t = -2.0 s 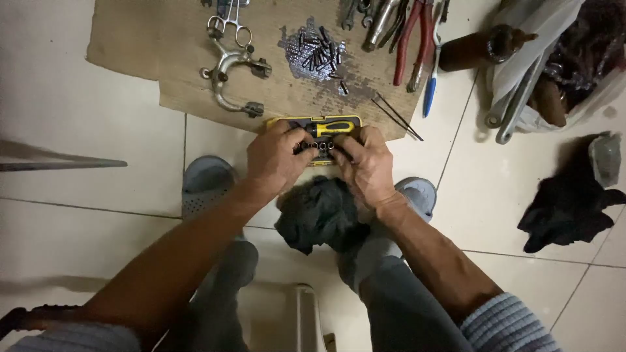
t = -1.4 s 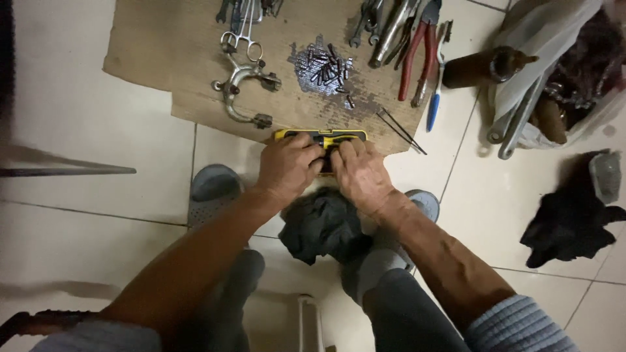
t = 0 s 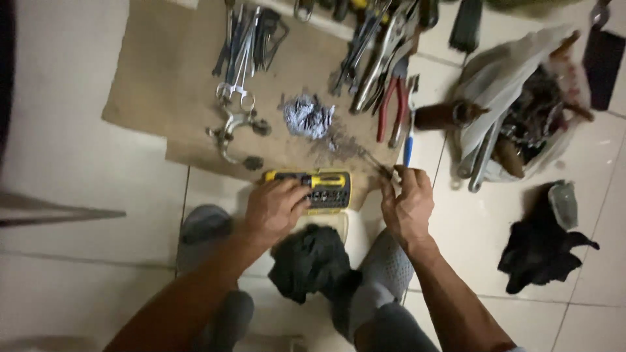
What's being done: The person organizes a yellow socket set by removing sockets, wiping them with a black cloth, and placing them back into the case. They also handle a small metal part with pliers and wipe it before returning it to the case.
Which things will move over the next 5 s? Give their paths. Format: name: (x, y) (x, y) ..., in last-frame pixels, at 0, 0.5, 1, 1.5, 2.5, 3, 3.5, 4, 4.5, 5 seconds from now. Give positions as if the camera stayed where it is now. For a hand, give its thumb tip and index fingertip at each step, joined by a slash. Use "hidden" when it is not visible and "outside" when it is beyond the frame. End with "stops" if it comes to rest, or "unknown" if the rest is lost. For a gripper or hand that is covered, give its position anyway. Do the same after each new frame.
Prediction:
yellow socket set case: (308, 190) (308, 191) (308, 188) (309, 189) (305, 188) (306, 185) (309, 188) (300, 176) (304, 190) (305, 187)
dark metal pliers: hidden hidden hidden hidden hidden hidden hidden (379, 42) (339, 257) (340, 237)
left hand: (309, 202)/(310, 190) (312, 199)/(310, 193) (314, 198)/(311, 192) (315, 197)/(312, 193) (290, 189)/(302, 187) (308, 200)/(307, 190) (313, 202)/(308, 199) (300, 181)/(304, 176) (292, 192)/(299, 184) (296, 198)/(300, 184)
right hand: (383, 179)/(397, 169) (368, 145)/(376, 135) (366, 115)/(373, 119) (376, 125)/(396, 116) outside outside outside (355, 81)/(340, 64) (348, 277)/(334, 280) (341, 247)/(331, 248)

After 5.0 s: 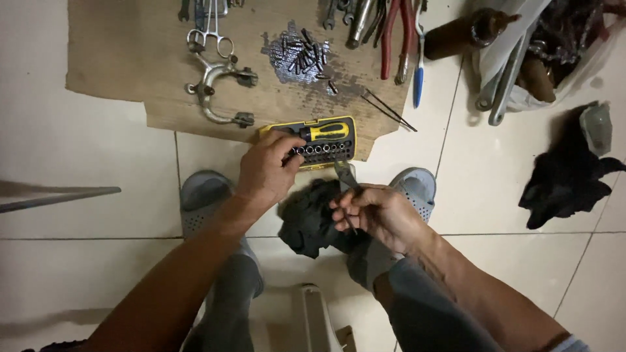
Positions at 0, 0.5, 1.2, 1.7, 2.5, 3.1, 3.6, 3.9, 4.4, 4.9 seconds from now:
dark metal pliers: (352, 193) (340, 181) (337, 181) (340, 180) (341, 173) (341, 184) (331, 177) (335, 175) (342, 173) (336, 172)
left hand: (300, 156)/(302, 140) (296, 150)/(303, 137) (304, 156)/(307, 140) (309, 150)/(308, 145) (311, 150)/(310, 145) (311, 154)/(308, 148) (308, 149)/(309, 145) (311, 152)/(312, 149) (309, 148)/(308, 146) (308, 146)/(306, 148)
right hand: (354, 203)/(343, 204) (338, 186)/(327, 195) (335, 169)/(324, 183) (334, 175)/(324, 191) (335, 172)/(333, 189) (332, 192)/(333, 207) (339, 190)/(322, 193) (343, 184)/(324, 189) (343, 160)/(333, 178) (336, 163)/(335, 187)

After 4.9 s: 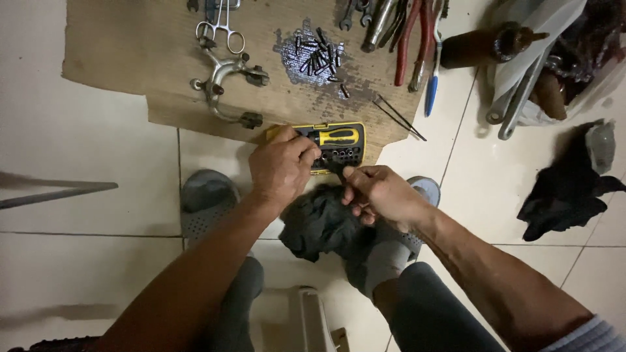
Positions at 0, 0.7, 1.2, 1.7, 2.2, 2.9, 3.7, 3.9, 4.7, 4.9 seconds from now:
dark metal pliers: (347, 179) (342, 185) (348, 181) (349, 176) (341, 191) (357, 195) (367, 194) (368, 193) (397, 168) (375, 148)
small chrome socket: hidden hidden hidden hidden (317, 173) (338, 174) (359, 163) (365, 166) (384, 137) (384, 137)
left hand: (317, 148)/(315, 150) (322, 145)/(318, 146) (318, 149)/(316, 150) (319, 149)/(315, 151) (318, 149)/(314, 148) (342, 181)/(347, 161) (341, 164)/(342, 155) (350, 170)/(345, 161) (333, 167)/(329, 159) (329, 169)/(324, 160)
right hand: (347, 170)/(345, 194) (342, 186)/(342, 207) (348, 172)/(339, 195) (339, 173)/(345, 192) (332, 191)/(346, 209) (358, 201)/(368, 203) (363, 204)/(369, 204) (362, 204)/(368, 205) (384, 176)/(392, 184) (361, 163)/(377, 165)

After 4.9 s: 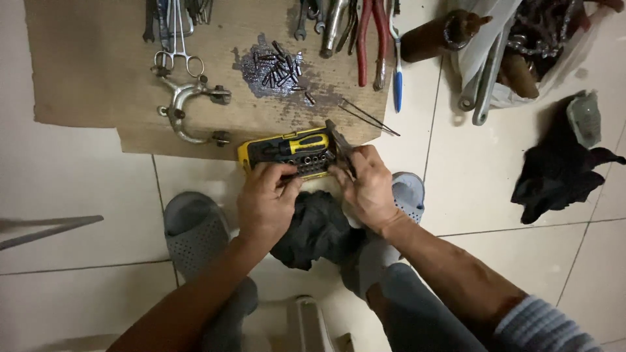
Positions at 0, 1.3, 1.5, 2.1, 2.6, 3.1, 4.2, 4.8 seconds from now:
dark metal pliers: (343, 152) (331, 193) (333, 185) (330, 179) (329, 176) (337, 173) (337, 172) (331, 185)
left hand: (299, 178)/(293, 169) (293, 161)/(282, 142) (293, 160)/(284, 140) (292, 157)/(293, 136) (291, 154)/(293, 132) (294, 157)/(293, 138) stops
right hand: (332, 168)/(348, 168) (330, 193)/(322, 205) (329, 184)/(322, 196) (328, 170)/(324, 186) (329, 165)/(327, 187) (336, 167)/(334, 187) (323, 176)/(341, 200) (319, 192)/(330, 214)

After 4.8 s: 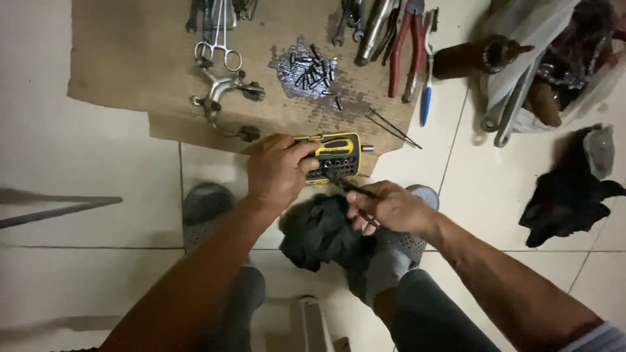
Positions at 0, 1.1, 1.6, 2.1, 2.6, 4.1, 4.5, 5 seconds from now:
yellow socket set case: (312, 158) (312, 159) (312, 158) (311, 160) (313, 158) (317, 159) (316, 160) (336, 167)
dark metal pliers: (354, 191) (349, 186) (375, 179) (393, 148) (408, 153) hidden hidden (460, 198)
small chrome socket: (367, 148) (367, 148) (367, 148) (367, 148) (367, 148) (367, 149) (388, 165) (472, 228)
small chrome socket: hidden (327, 170) (362, 161) (373, 129) (388, 133) (380, 140) stops
left hand: (317, 156)/(319, 142) (322, 159)/(318, 145) (320, 158)/(319, 140) (317, 155)/(319, 138) (317, 157)/(317, 140) (321, 160)/(318, 141) (322, 161)/(319, 139) (465, 229)/(469, 205)
right hand: (342, 196)/(350, 219) (337, 184)/(343, 200) (365, 191)/(374, 195) (395, 162)/(403, 164) (405, 172)/(416, 165) (371, 155)/(370, 147) (386, 173)/(392, 166) (453, 235)/(467, 224)

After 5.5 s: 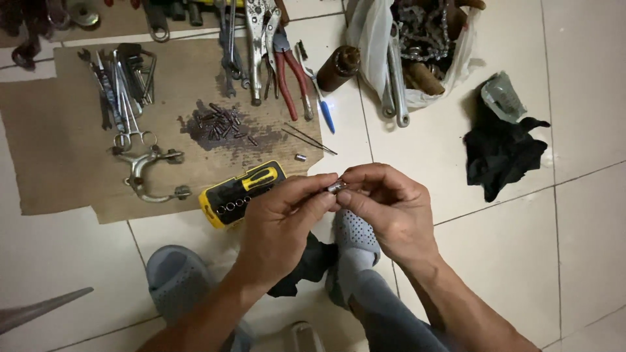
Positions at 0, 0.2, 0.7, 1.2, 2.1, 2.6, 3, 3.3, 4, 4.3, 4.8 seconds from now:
small chrome socket: (335, 187) (338, 185) (338, 189) (343, 192) (335, 196) (336, 197) (345, 193) (348, 194) (343, 194) (337, 200) (316, 232)
left hand: (328, 197)/(335, 177) (333, 197)/(337, 176) (335, 200)/(335, 184) (343, 201)/(340, 191) (338, 203)/(329, 188) (336, 205)/(332, 189) (345, 201)/(341, 185) (345, 203)/(343, 182) (337, 202)/(341, 186) (335, 206)/(335, 189) (314, 234)/(318, 223)
right hand: (332, 196)/(339, 176) (336, 195)/(344, 174) (341, 195)/(347, 174) (349, 190)/(345, 178) (343, 194)/(340, 183) (346, 198)/(342, 180) (352, 199)/(349, 179) (353, 200)/(356, 179) (348, 201)/(351, 180) (344, 208)/(344, 192) (319, 238)/(320, 227)

